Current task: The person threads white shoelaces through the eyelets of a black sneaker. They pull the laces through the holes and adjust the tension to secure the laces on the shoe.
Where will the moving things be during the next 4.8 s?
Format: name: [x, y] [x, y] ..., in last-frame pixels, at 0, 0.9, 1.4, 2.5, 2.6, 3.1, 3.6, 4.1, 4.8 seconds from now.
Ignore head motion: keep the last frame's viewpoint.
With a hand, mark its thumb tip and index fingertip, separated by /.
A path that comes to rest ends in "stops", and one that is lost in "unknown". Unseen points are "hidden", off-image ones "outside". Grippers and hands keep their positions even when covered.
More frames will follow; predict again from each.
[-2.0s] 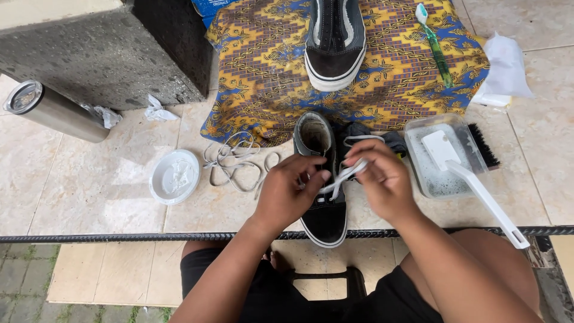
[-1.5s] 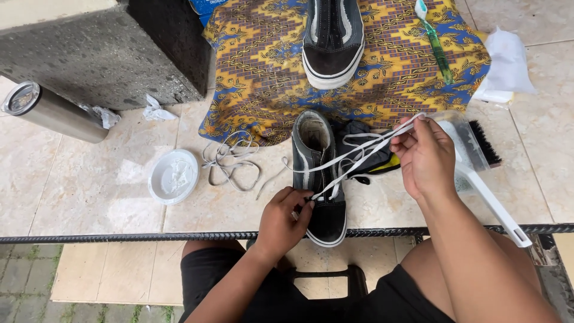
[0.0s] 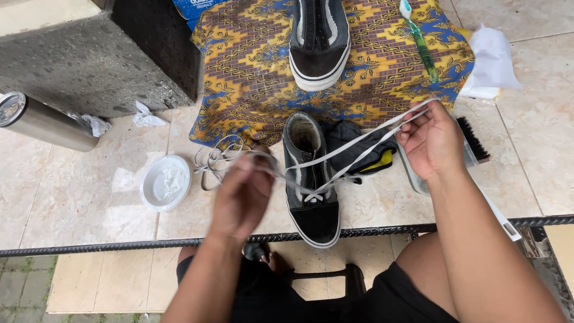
white shoelace: [336, 176] [330, 184] [316, 193] [303, 176] [301, 178] [303, 182] [311, 185] [307, 189] [312, 193]
left hand: [248, 161]/[258, 165] [229, 155]/[232, 158] [312, 159]/[325, 173] [189, 115]/[191, 108] [167, 113]/[161, 99] [224, 125]/[222, 125] [293, 179]/[302, 164] [303, 188]/[304, 175] [305, 188]/[309, 186]
right hand: [423, 100]/[413, 108] [421, 104]/[410, 106] [324, 188]/[328, 209] [363, 199]/[368, 213] [368, 205]/[372, 217] [357, 198]/[354, 185] [326, 176]/[324, 176] [312, 190]/[306, 186] [318, 190]/[318, 188]

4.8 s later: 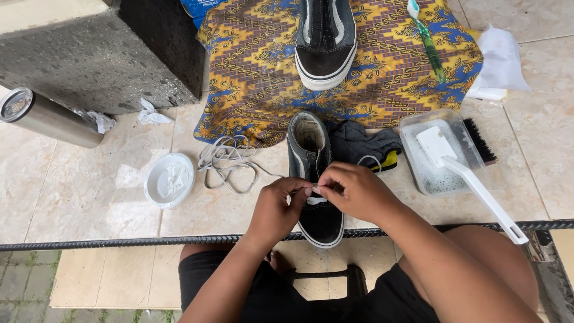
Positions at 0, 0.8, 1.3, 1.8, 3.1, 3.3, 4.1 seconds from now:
white shoelace: [315, 192] [318, 197] [314, 191] [309, 163] [319, 208] stops
left hand: [308, 187]/[313, 185] [304, 183]/[309, 182] [284, 184]/[285, 180] [278, 175]/[283, 176] [304, 190]/[307, 188] [311, 190]/[313, 187] [315, 193]/[322, 192]
right hand: [321, 190]/[321, 188] [327, 216]/[342, 192] [339, 191]/[335, 185] [375, 125]/[377, 126] [326, 187]/[336, 195] [335, 187]/[334, 194] [334, 196]/[329, 192]

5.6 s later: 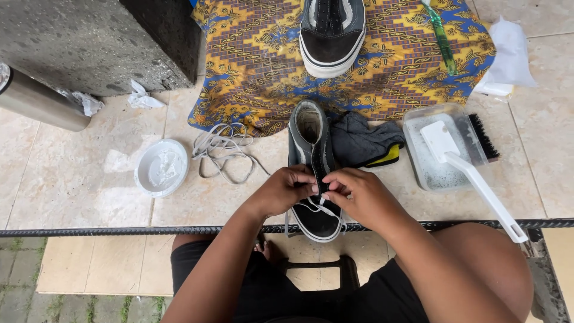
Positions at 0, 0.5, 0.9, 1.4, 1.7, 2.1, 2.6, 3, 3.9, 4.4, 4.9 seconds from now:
left hand: [316, 189]/[326, 182] [319, 190]/[320, 183] [319, 188]/[318, 184] [314, 186]/[318, 188] [316, 187]/[319, 187] [317, 185]/[320, 184] [317, 187]/[318, 184] [317, 189]/[320, 186] [314, 185]/[316, 181] [316, 186]/[319, 188] [318, 190]/[313, 194]

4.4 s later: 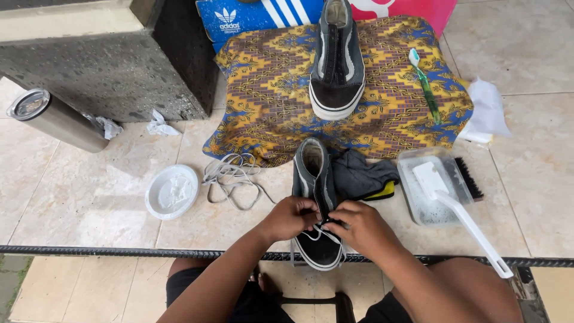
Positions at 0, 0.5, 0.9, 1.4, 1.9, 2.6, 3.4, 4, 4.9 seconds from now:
right hand: [328, 224]/[329, 217] [324, 227]/[326, 221] [322, 225]/[322, 220] [329, 218]/[327, 213] [328, 221]/[328, 218] [327, 219]/[326, 217] [326, 221]/[324, 217] [361, 195]/[362, 191] [341, 212]/[338, 211]

